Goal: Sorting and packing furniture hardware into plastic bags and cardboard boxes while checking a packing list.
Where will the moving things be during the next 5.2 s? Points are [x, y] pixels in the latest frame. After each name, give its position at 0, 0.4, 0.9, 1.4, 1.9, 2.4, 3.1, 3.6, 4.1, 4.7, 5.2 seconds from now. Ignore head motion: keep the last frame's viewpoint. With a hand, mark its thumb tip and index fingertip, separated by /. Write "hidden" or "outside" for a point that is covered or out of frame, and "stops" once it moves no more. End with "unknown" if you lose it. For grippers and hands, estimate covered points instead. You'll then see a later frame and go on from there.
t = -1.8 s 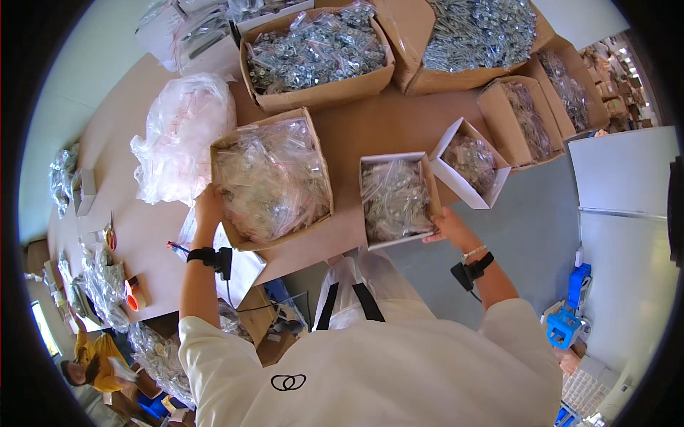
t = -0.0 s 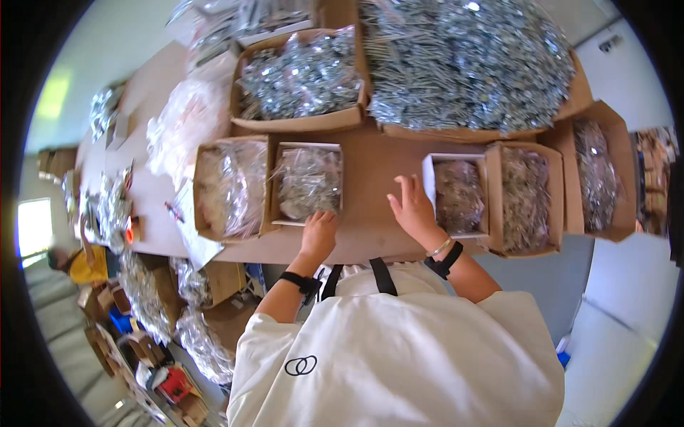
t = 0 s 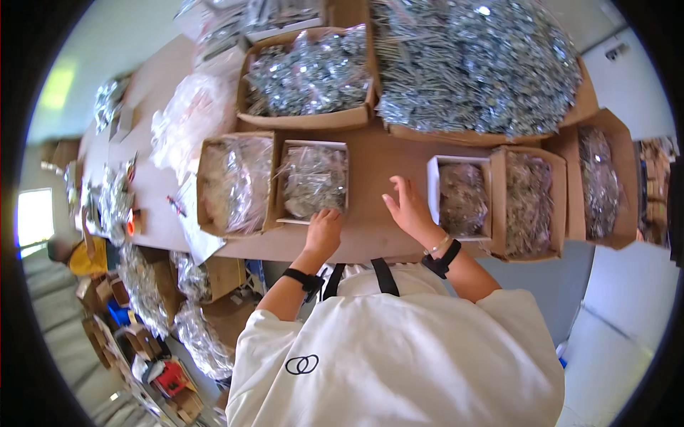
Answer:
brown cardboard box of bagged pale parts: [236, 185] [236, 185] [236, 185] [236, 185] [243, 188] [239, 181] [237, 185] [237, 202] [236, 197] [238, 190] [244, 180]
small white box of bagged metal hardware: [313, 181] [318, 191] [328, 194] [329, 168] [329, 163] [324, 166] stops
large plastic bag of small zip bags: [195, 120] [195, 120] [195, 120] [195, 120] [195, 120] [195, 120] [195, 120] [195, 120] [195, 120] [195, 120] [194, 134]
small white box of bagged brownish parts: [461, 197] [461, 197] [461, 197] [461, 197] [461, 197] [461, 197] [462, 184] [473, 190] stops
left hand: [337, 228]/[339, 224] [339, 241]/[333, 227] [306, 230]/[293, 230] [308, 212]/[286, 191] [278, 234]/[273, 230] [273, 223]/[261, 208] [271, 230]/[265, 211] [275, 263]/[255, 243] [219, 242]/[229, 241] [205, 228]/[207, 235] [209, 170]/[213, 161]
right hand: [389, 196]/[399, 178] [347, 195]/[355, 176] [360, 209]/[361, 198] [328, 195]/[326, 195] [350, 188]/[350, 181] [388, 181]/[403, 167] [431, 177]/[436, 171] [336, 215]/[332, 203] [271, 225]/[284, 220] [257, 199]/[268, 202] [181, 131]/[171, 134]

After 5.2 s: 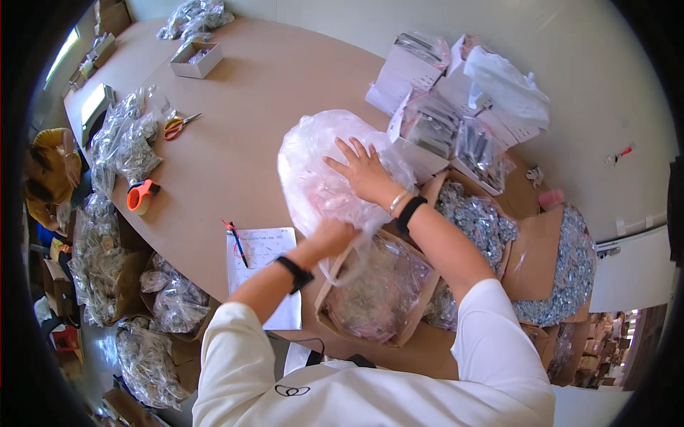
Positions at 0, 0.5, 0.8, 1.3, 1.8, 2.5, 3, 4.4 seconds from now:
large plastic bag of small zip bags: [340, 176] [331, 178] [338, 170] [338, 157] [338, 156] [335, 168] stops
white box of bagged long gray parts: [425, 130] [425, 130] [425, 130] [425, 130] [425, 130] [425, 130] [430, 112] [416, 282]
left hand: [347, 240]/[354, 232] [320, 217]/[325, 194] [364, 240]/[364, 214] [354, 200]/[355, 187] [351, 213]/[355, 200] [374, 155]/[375, 148] [408, 94]/[400, 101] [393, 317]/[391, 329]
right hand: [355, 174]/[334, 161] [353, 169]/[367, 155] [371, 115]/[368, 119] [383, 136]/[393, 117] [488, 226]/[486, 224] [459, 146]/[451, 147] [445, 137]/[434, 136] [466, 294]/[455, 285]

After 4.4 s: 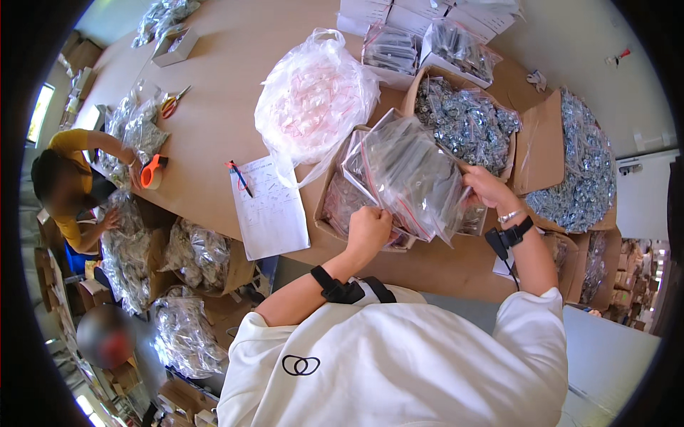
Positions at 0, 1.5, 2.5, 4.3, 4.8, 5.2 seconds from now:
small white box of bagged metal hardware: [470, 217] [470, 217] [470, 217] [470, 217] [470, 217] [461, 197]
white box of bagged long gray parts: [406, 176] [386, 166] [389, 155] [450, 256] stops
left hand: [385, 211]/[387, 226] [373, 217]/[370, 215] [342, 149]/[332, 154] [407, 255]/[401, 253] [399, 254]/[392, 252] [407, 276]/[400, 277]
right hand: [462, 181]/[449, 175] [435, 155]/[421, 148] [431, 167]/[431, 178] [479, 254]/[480, 259] [473, 252]/[473, 254] [486, 217]/[482, 225]

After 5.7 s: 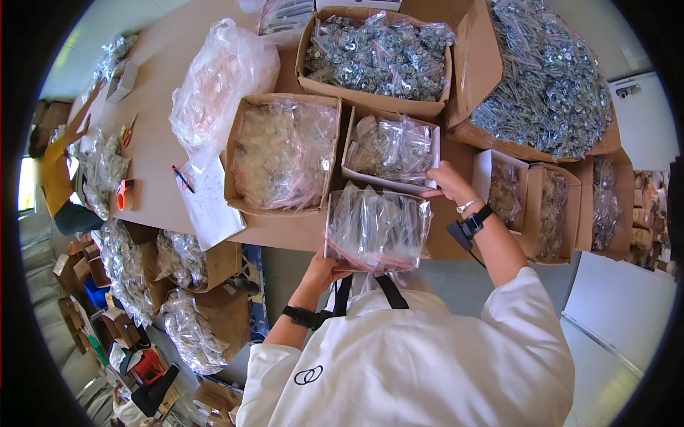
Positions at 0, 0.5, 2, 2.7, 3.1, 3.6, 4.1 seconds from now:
small white box of bagged metal hardware: [391, 149] [434, 177] [426, 235] [372, 209] [381, 207] [393, 232] [390, 269]
white box of bagged long gray parts: [376, 228] [376, 246] [394, 148] stops
left hand: [339, 265]/[342, 244] [342, 279]/[343, 259] [355, 199]/[369, 203] [333, 220]/[321, 217] [342, 208]/[323, 209] [362, 231]/[342, 223] [319, 359]/[310, 361]
right hand: [427, 175]/[421, 171] [473, 221]/[464, 212] [465, 264]/[463, 258] [416, 213]/[421, 216] [433, 162]/[424, 163] [480, 204]/[483, 199] [428, 260]/[434, 251]

